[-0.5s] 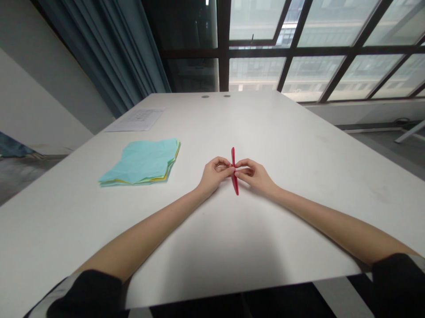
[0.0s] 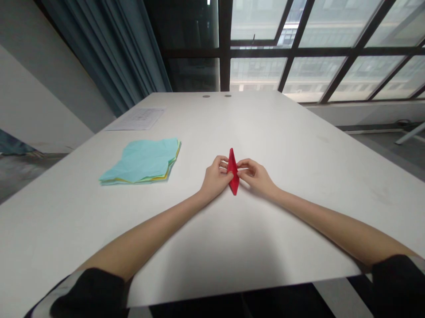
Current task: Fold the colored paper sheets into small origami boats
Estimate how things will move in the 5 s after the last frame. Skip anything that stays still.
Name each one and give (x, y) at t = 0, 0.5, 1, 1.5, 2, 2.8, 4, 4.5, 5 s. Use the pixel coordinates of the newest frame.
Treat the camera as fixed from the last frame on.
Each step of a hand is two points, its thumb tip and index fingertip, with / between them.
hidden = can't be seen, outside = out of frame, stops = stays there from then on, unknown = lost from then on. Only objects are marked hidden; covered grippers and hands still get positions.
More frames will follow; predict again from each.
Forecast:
left hand: (231, 174)/(229, 162) (232, 171)/(231, 164) (230, 173)/(230, 163) (232, 171)/(230, 163) (227, 172)/(231, 164) (226, 160)/(229, 161) (234, 179)/(236, 169) (233, 186)/(233, 173) (232, 179)/(234, 176)
right hand: (240, 175)/(238, 167) (239, 173)/(238, 158) (242, 171)/(240, 158) (242, 172)/(239, 160) (247, 171)/(240, 162) (251, 157)/(246, 161) (239, 180)/(237, 171) (243, 181)/(239, 172) (243, 173)/(238, 173)

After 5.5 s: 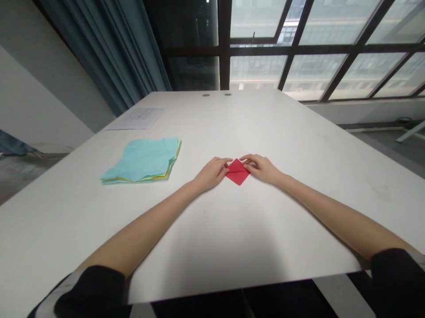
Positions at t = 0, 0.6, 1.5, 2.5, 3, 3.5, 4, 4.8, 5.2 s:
red origami paper boat: (238, 172) (238, 173) (237, 172) (237, 163) (238, 169) (239, 170) (240, 170) stops
left hand: (228, 169)/(234, 163) (229, 171)/(235, 171) (223, 173)/(229, 171) (225, 163)/(227, 161) (228, 170)/(229, 168) (228, 171)/(229, 169) (231, 173)/(238, 167) (232, 175)/(240, 176) (229, 175)/(238, 173)
right hand: (246, 166)/(240, 161) (245, 169)/(238, 169) (248, 169)/(240, 169) (250, 164)/(246, 161) (248, 168)/(247, 166) (246, 171)/(244, 165) (246, 169)/(245, 168) (250, 171)/(244, 171) (247, 176)/(244, 172)

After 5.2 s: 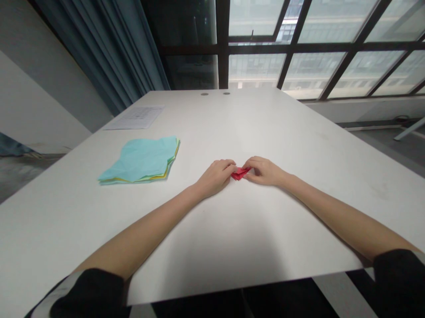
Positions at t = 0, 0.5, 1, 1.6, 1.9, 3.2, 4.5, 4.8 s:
red origami paper boat: (240, 173) (238, 173) (238, 172) (240, 162) (238, 160) (238, 166) stops
left hand: (228, 174)/(237, 172) (232, 177)/(234, 176) (235, 174)/(229, 173) (226, 169)/(232, 166) (235, 166)/(236, 165) (228, 166)/(232, 160) (230, 173)/(234, 173) (233, 172)/(232, 170)
right hand: (246, 175)/(243, 172) (244, 176)/(243, 174) (242, 174)/(239, 167) (244, 167)/(244, 163) (242, 166)/(244, 164) (245, 167)/(240, 159) (240, 172)/(238, 172) (238, 174)/(239, 173)

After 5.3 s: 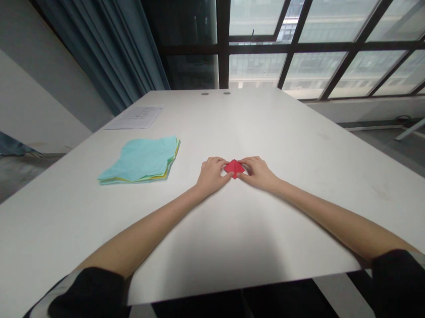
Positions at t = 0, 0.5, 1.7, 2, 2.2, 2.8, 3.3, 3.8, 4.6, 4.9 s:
left hand: (232, 173)/(230, 165) (232, 167)/(233, 166) (226, 161)/(226, 156) (234, 172)/(231, 157) (236, 173)/(233, 159) (235, 174)/(232, 160) (236, 173)/(233, 159) (229, 166)/(230, 161) (224, 168)/(227, 166) (223, 168)/(226, 166)
right hand: (238, 174)/(237, 164) (241, 164)/(238, 163) (244, 163)/(242, 164) (243, 162)/(242, 163) (243, 163)/(241, 163) (241, 167)/(240, 170) (241, 168)/(239, 169) (244, 166)/(242, 168) (239, 167)/(241, 169) (239, 165)/(240, 168)

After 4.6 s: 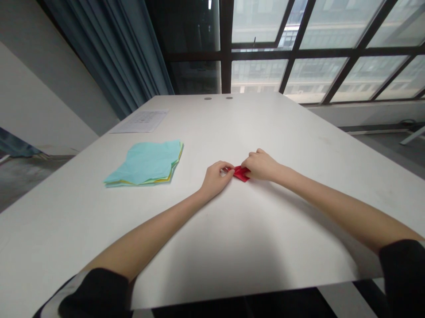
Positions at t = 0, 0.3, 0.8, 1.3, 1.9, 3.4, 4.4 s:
red origami paper boat: (242, 173) (241, 173) (241, 173) (244, 154) (269, 134) (278, 131) (278, 131)
left hand: (232, 172)/(235, 170) (231, 171)/(233, 169) (231, 172)/(233, 170) (233, 176)/(229, 162) unknown
right hand: (246, 171)/(248, 173) (246, 169)/(247, 171) (246, 170)/(246, 173) (251, 155)/(250, 155) (272, 135)/(272, 132) (252, 152)/(249, 142) (247, 180)/(243, 164)

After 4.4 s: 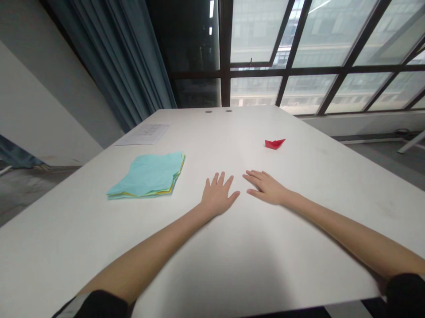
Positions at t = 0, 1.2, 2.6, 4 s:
light blue paper sheet: (150, 175) (149, 176) (215, 184) (242, 184)
left hand: (239, 192)/(232, 177) (172, 175)/(168, 175) (198, 181)/(203, 179) (231, 187)/(224, 174)
right hand: (248, 192)/(243, 176) (248, 193)/(243, 178) (250, 192)/(245, 177) (255, 185)/(249, 174)

